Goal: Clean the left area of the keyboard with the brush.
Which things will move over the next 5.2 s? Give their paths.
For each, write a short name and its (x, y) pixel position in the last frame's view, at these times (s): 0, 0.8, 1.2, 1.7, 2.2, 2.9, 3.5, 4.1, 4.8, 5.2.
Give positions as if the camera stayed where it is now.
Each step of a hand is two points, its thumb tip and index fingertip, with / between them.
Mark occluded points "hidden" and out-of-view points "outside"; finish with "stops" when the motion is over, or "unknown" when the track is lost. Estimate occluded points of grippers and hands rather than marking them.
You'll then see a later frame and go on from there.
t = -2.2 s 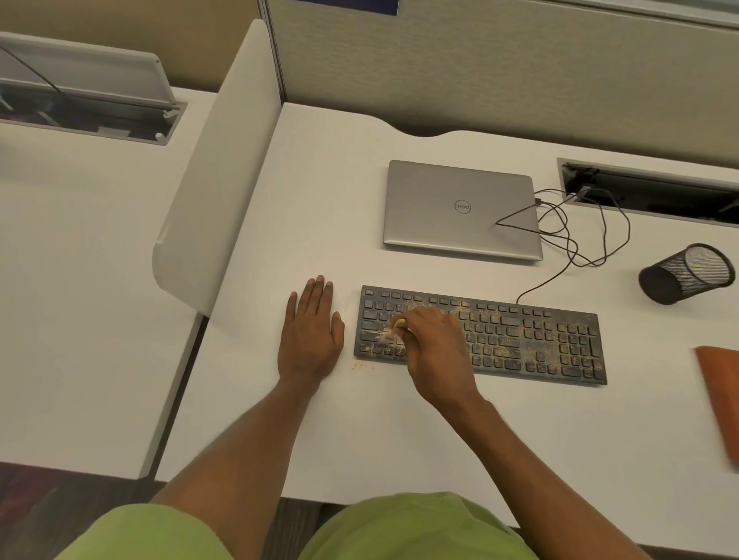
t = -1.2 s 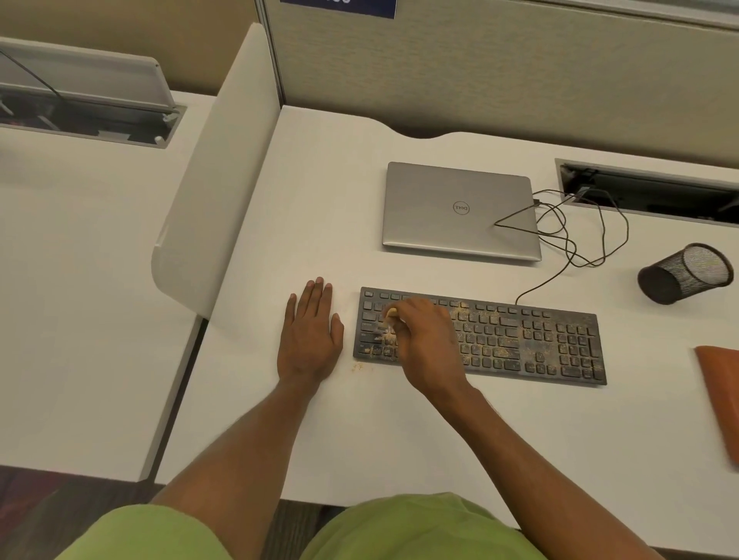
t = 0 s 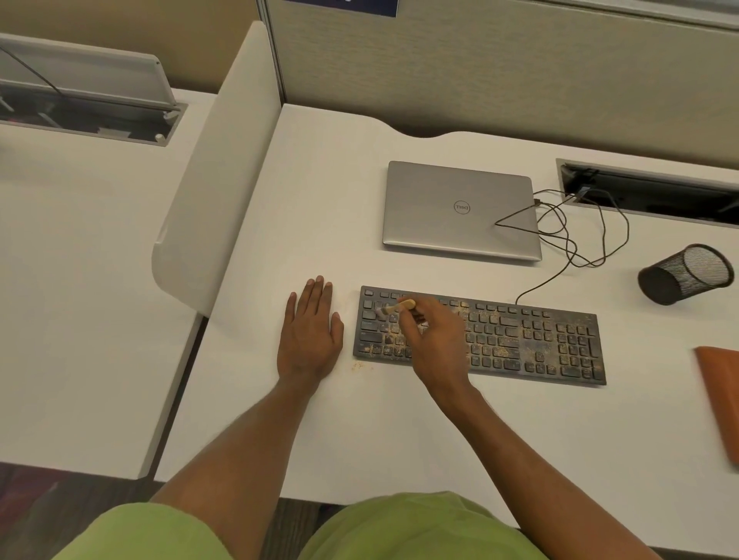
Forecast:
small wooden-handled brush: (403, 307) (399, 321) (391, 332) (394, 340) (388, 350) (390, 348) (379, 355) (396, 345) (406, 342) (404, 346)
right hand: (403, 307)/(395, 311) (405, 319)/(398, 323) (395, 334)/(389, 331) (396, 344)/(391, 337) (388, 353)/(382, 347) (390, 351)/(385, 349) (382, 361)/(374, 353) (396, 345)/(393, 353) (407, 344)/(403, 347) (406, 346)/(403, 351)

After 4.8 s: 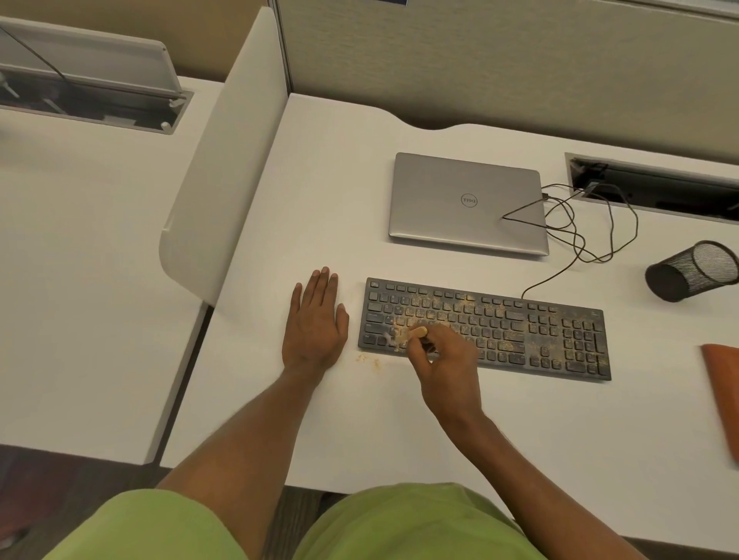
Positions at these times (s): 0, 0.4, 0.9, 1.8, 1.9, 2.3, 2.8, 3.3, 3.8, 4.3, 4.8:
small wooden-handled brush: (412, 334) (410, 337) (406, 330) (408, 336) (411, 337) (418, 337) (409, 329) (420, 330) (421, 343) (421, 332) (417, 313)
right hand: (413, 335)/(409, 339) (412, 338)/(408, 343) (407, 330)/(402, 333) (411, 335)/(409, 339) (412, 336)/(411, 344) (420, 337)/(416, 346) (411, 330)/(405, 328) (419, 332)/(413, 333) (423, 342)/(419, 349) (419, 333)/(416, 332) (420, 313)/(411, 313)

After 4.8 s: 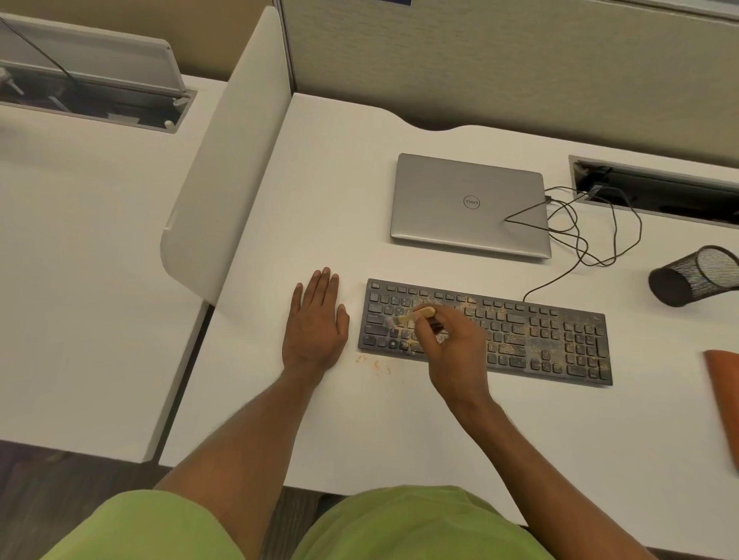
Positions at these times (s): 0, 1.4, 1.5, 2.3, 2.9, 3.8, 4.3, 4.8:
right hand: (420, 316)/(412, 315) (420, 307)/(410, 312) (419, 313)/(411, 323) (423, 320)/(418, 332) (424, 320)/(415, 320) (415, 318)/(403, 318) (412, 320)/(401, 321) (401, 318)/(398, 323)

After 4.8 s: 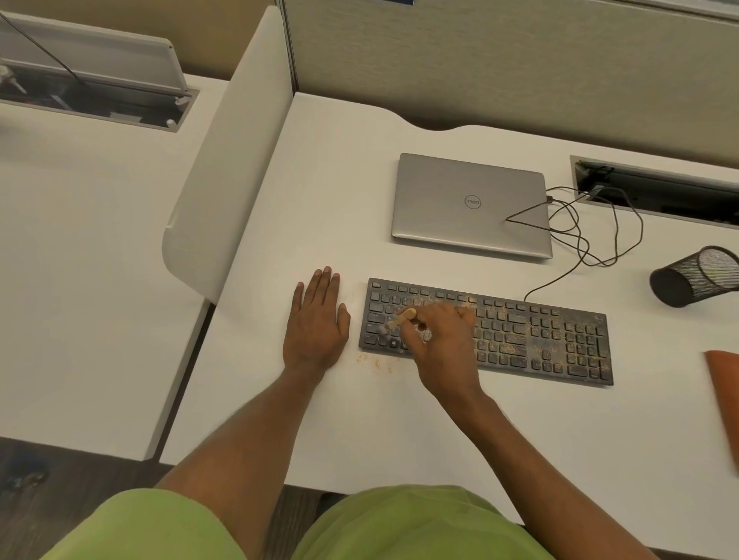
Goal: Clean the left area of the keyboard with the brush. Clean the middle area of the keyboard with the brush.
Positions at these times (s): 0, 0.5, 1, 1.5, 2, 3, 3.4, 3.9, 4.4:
small wooden-handled brush: (404, 316) (424, 295) (433, 283) (435, 277) (441, 281) (443, 281) (432, 271) (429, 275) (439, 276)
right hand: (402, 317)/(399, 322) (421, 295)/(416, 293) (435, 276)/(430, 291) (449, 260)/(439, 277) (456, 264)/(446, 283) (456, 263)/(446, 282) (449, 255)/(436, 271) (438, 263)/(427, 281) (445, 269)/(432, 283)

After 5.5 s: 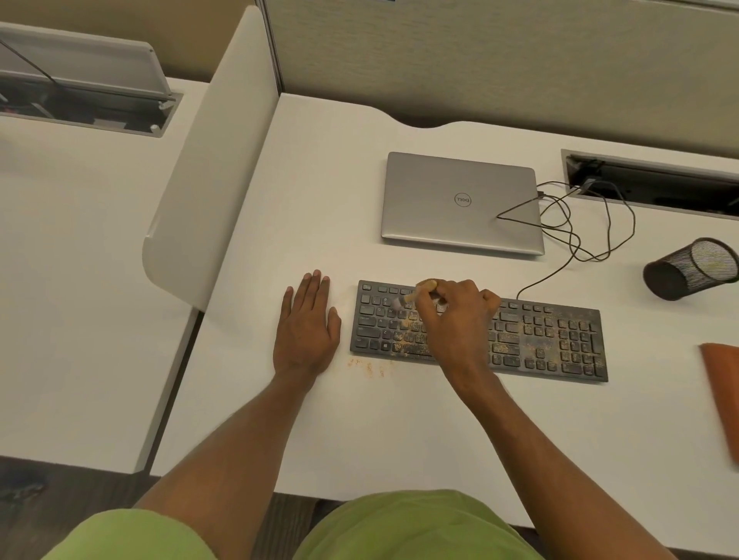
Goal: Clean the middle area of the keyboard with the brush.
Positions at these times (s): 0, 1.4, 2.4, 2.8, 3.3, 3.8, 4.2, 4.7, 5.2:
small wooden-handled brush: (423, 289) (422, 303) (407, 299) (417, 302) (422, 312) (423, 314) (416, 322) (410, 323) (402, 327)
right hand: (425, 284)/(414, 297) (425, 301)/(417, 310) (414, 298)/(403, 303) (422, 298)/(412, 312) (427, 303)/(419, 327) (425, 309)/(418, 325) (421, 318)/(412, 326) (414, 324)/(406, 326) (407, 329)/(396, 330)

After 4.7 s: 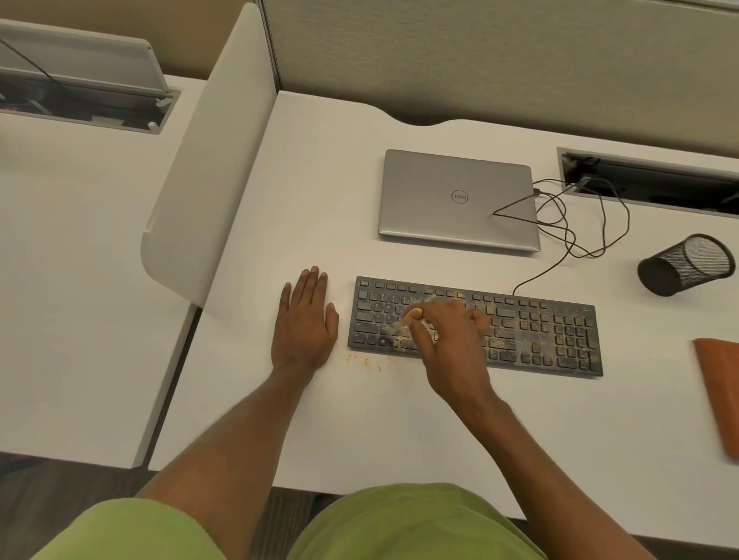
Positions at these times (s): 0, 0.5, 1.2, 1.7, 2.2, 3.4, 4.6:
small wooden-handled brush: (408, 318) (399, 321) (420, 335) (424, 338) (406, 341) (428, 277) (440, 286)
right hand: (411, 318)/(403, 321) (404, 323)/(393, 324) (423, 336)/(416, 336) (425, 339)/(420, 341) (411, 344)/(405, 339) (439, 268)/(429, 274) (452, 280)/(440, 286)

